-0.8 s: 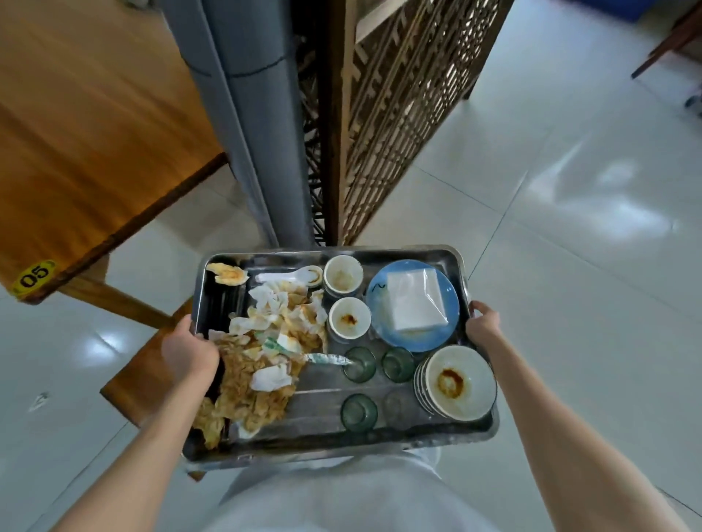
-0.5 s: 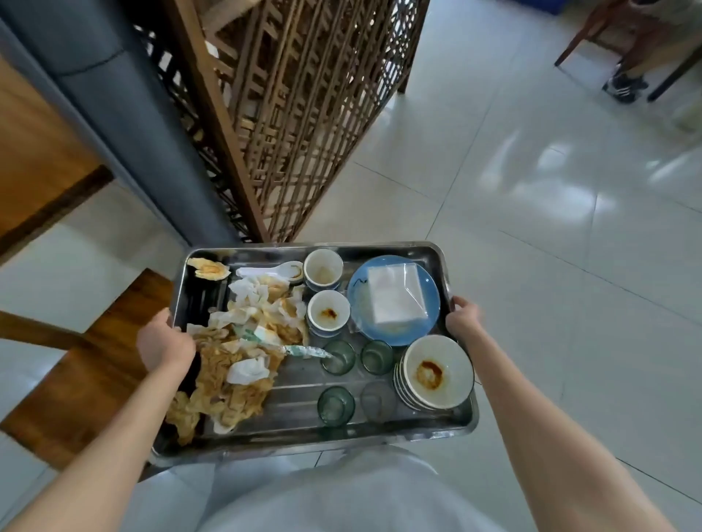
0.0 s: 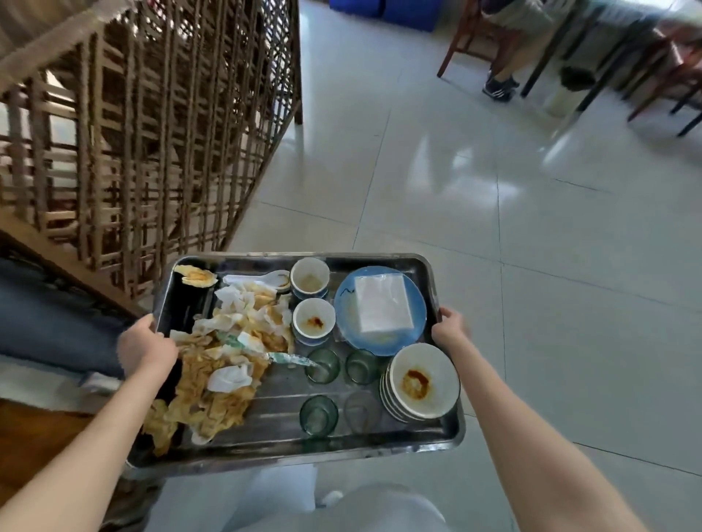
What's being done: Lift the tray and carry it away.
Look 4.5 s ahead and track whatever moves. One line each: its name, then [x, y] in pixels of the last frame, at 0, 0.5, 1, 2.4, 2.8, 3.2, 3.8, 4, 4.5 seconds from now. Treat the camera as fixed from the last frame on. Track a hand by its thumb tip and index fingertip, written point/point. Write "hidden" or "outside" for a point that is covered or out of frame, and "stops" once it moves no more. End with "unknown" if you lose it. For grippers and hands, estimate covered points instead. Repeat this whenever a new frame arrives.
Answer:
metal tray with dirty dishes: [296, 359] [357, 226] [407, 136] [397, 9] outside outside outside outside outside
left hand: [155, 337]/[152, 321] [259, 183]/[255, 174] [329, 102]/[323, 98] outside outside outside outside outside outside
right hand: [440, 325]/[432, 310] [473, 226]/[471, 219] [502, 133]/[502, 131] [457, 11]/[453, 13] outside outside outside outside outside

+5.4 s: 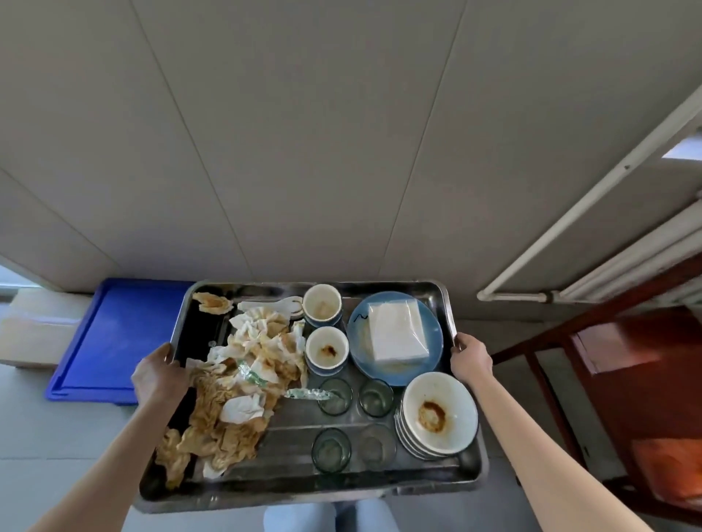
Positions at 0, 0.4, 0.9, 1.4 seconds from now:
metal tray with dirty dishes: [314, 392] [325, 355] [328, 351] [337, 349]
left hand: [170, 369]/[177, 356] [219, 339]/[226, 336] [242, 338]/[250, 333] [258, 336]/[263, 332]
right hand: [460, 348]/[453, 342] [425, 331]/[424, 327] [412, 332]/[415, 324] [418, 334]/[421, 327]

